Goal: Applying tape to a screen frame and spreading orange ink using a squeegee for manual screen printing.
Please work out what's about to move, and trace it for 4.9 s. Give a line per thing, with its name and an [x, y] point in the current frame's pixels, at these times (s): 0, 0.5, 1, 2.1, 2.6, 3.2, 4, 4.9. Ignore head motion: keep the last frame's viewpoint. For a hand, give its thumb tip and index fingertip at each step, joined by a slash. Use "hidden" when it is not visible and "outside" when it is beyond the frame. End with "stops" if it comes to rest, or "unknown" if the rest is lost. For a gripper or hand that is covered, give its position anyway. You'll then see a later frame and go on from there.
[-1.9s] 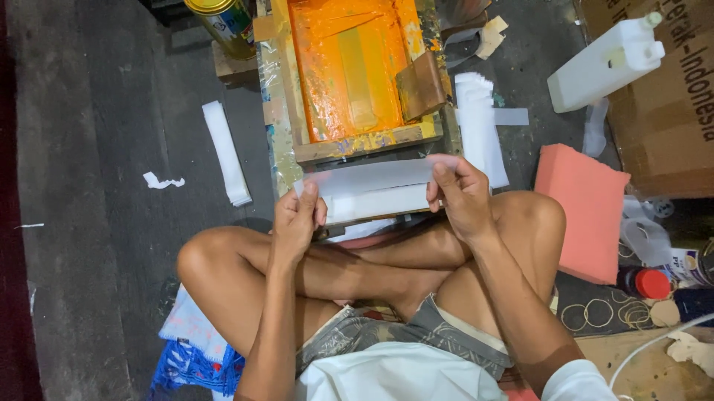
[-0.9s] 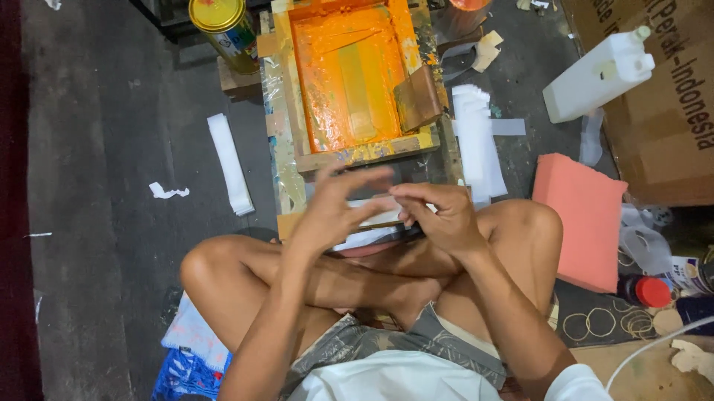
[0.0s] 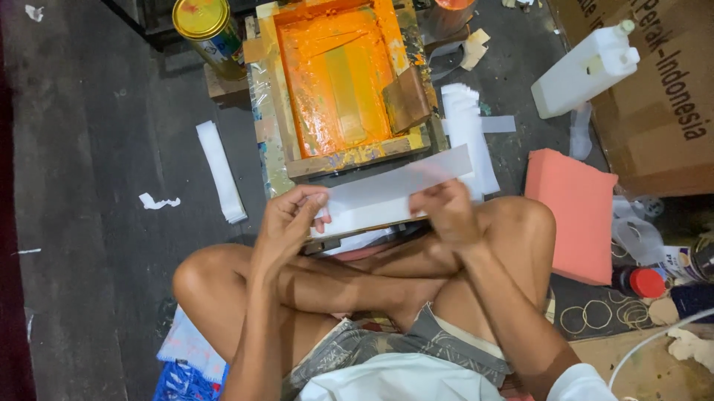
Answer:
translucent white plastic strip: [395, 182] [387, 194] [386, 176] [389, 165] [399, 216] [383, 203] [353, 134] [349, 120]
orange-inked wooden screen frame: [340, 80] [340, 80] [340, 80] [340, 80] [340, 80] [335, 75] [331, 28] [327, 25]
left hand: [323, 197]/[331, 191] [317, 208]/[325, 202] [319, 205]/[325, 197] [390, 226]/[392, 225] [308, 179]/[300, 167] [308, 175]/[286, 157] [258, 88]/[239, 74] [258, 82]/[238, 71]
right hand: [409, 193]/[405, 190] [404, 176]/[382, 175] [418, 168]/[416, 172] [399, 168]/[389, 159] [407, 202]/[397, 190] [387, 194]/[379, 189] [367, 187]/[362, 178] [364, 185]/[354, 169]

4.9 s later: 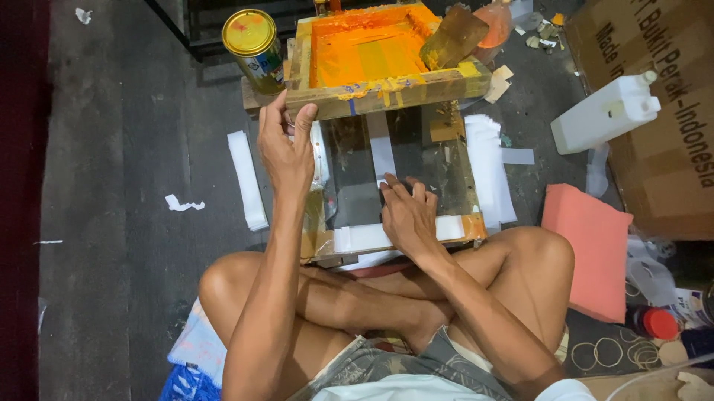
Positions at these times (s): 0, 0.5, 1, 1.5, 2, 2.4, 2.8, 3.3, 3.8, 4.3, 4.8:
translucent white plastic strip: [380, 143] [383, 170] hidden hidden hidden hidden hidden hidden hidden hidden hidden
orange-inked wooden screen frame: [377, 58] [373, 84] [371, 102] stops
brown wooden squeegee: [453, 39] [453, 39] [453, 39] [437, 124] [384, 77] [376, 91] [385, 154] [384, 144] [368, 69] [376, 114] [383, 145]
left hand: [309, 104]/[289, 92] [327, 161]/[302, 142] [334, 189]/[313, 176] [318, 145]/[311, 138] [328, 110]/[310, 113] [325, 113]/[309, 114] [329, 124]/[309, 119] [326, 123]/[307, 117] [324, 104]/[308, 105] [324, 110]/[306, 108] [327, 120]/[308, 116]
right hand: [390, 205]/[381, 189] [396, 215]/[386, 204] [400, 218]/[388, 208] [456, 146]/[485, 124] [391, 91]/[388, 81] [383, 106]/[375, 100] [392, 158]/[385, 159] [389, 151]/[388, 148] [376, 86]/[373, 70] [387, 123]/[382, 114] [390, 155]/[384, 145]

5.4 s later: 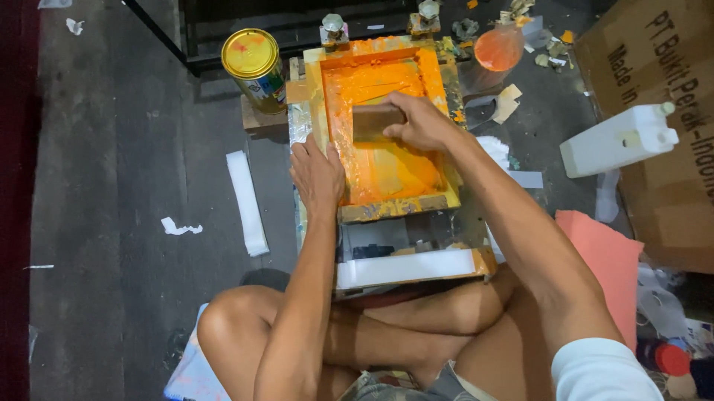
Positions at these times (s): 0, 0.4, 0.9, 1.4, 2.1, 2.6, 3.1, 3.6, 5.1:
brown wooden squeegee: [380, 119] [382, 110] [395, 188] [395, 188] [381, 97] [391, 159] [398, 194] [390, 160] [398, 194]
left hand: [330, 146]/[313, 138] [328, 144]/[314, 138] [331, 147]/[314, 141] [331, 148]/[312, 141] [327, 145]/[313, 136] [328, 144]/[314, 139] [330, 147]/[313, 141] [330, 147]/[313, 140] [337, 184]/[322, 163]
right hand: [385, 136]/[380, 113] [394, 116]/[385, 106] [408, 195]/[400, 188] [402, 192]/[398, 184] [386, 106]/[388, 94] [405, 163]/[396, 157] [409, 198]/[403, 193] [400, 169]/[392, 153] [408, 201]/[403, 186]

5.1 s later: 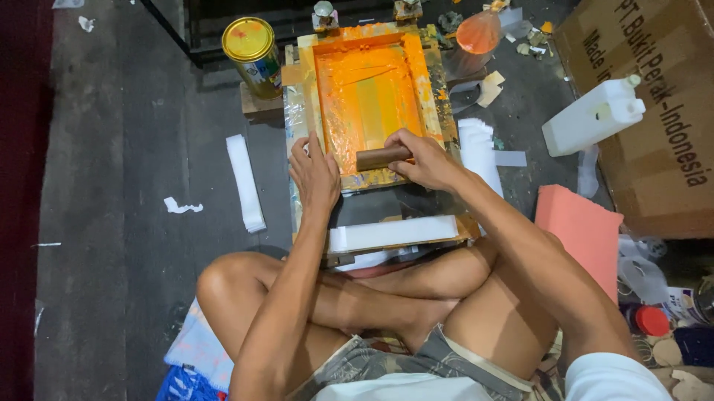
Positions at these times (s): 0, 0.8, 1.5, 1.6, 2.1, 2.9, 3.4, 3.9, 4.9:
brown wooden squeegee: [383, 157] [369, 83] [379, 155] [380, 159] [377, 144] [363, 88] [375, 149] [379, 154] [365, 90]
left hand: [328, 154]/[314, 134] [319, 106]/[303, 97] [359, 166]/[360, 154] [361, 171]/[360, 161] [358, 162]/[351, 135] [338, 101]/[343, 86] [349, 160]/[350, 146] [357, 168]/[354, 147] [341, 98]/[347, 85]
right hand: [393, 163]/[387, 149] [380, 91]/[383, 78] [391, 162]/[392, 145] [395, 166]/[395, 150] [392, 156]/[395, 124] [383, 91]/[378, 77] [399, 150]/[393, 140] [403, 161]/[393, 139] [387, 91]/[378, 82]

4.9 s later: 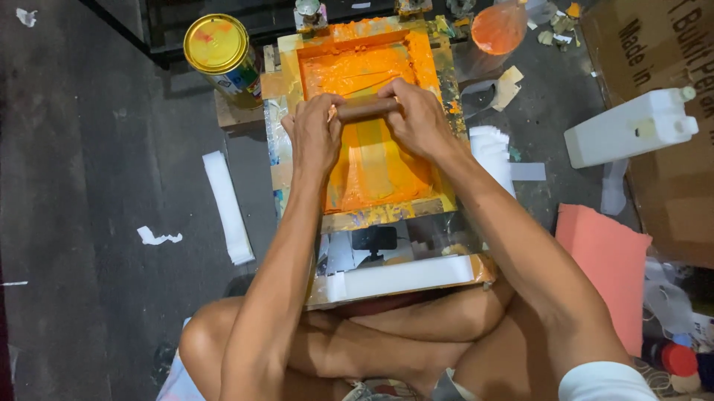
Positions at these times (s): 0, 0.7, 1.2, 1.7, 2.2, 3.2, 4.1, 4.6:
brown wooden squeegee: [365, 109] [416, 369] [409, 320] [363, 143] [362, 144] [411, 337] [357, 113] [391, 283]
left hand: [336, 118]/[343, 103] [353, 214]/[357, 192] [354, 201]/[351, 175] [341, 138]/[332, 104] [331, 138]/[345, 126] [353, 205]/[352, 182] [329, 118]/[337, 102] [349, 194]/[352, 180]
right hand: [391, 111]/[381, 101] [414, 209]/[399, 199] [408, 199]/[396, 170] [387, 134]/[389, 89] [396, 128]/[387, 119] [408, 205]/[395, 180] [394, 106]/[383, 94] [408, 185]/[400, 173]

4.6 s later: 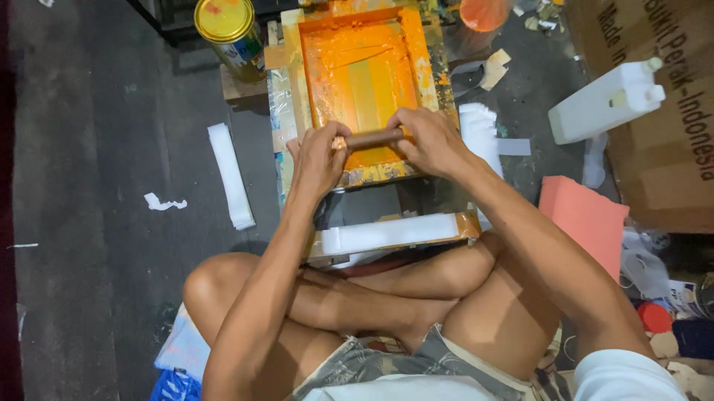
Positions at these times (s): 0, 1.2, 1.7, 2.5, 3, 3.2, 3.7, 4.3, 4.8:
translucent white plastic strip: hidden hidden [377, 172] [357, 154] [391, 200] [400, 168] [234, 130] [209, 150] [226, 168]
orange-inked wooden screen frame: [363, 94] [362, 94] [365, 79] [360, 34] [366, 73] [365, 87] stops
brown wooden squeegee: [371, 139] [429, 120] stops
left hand: [345, 154]/[348, 140] [350, 183]/[306, 136] [320, 169]/[275, 129] [286, 92]/[230, 50] [316, 161]/[258, 109] [326, 185]/[278, 140] [267, 171]/[286, 163] [217, 169]/[221, 176] [229, 182]/[231, 194]
right hand: [399, 142]/[392, 130] [434, 136]/[445, 144] [413, 202]/[413, 200] [371, 210]/[373, 195] [441, 167]/[441, 151] [465, 141]/[469, 122] [285, 162]/[281, 148] [227, 179]/[232, 169] [247, 188]/[247, 186]

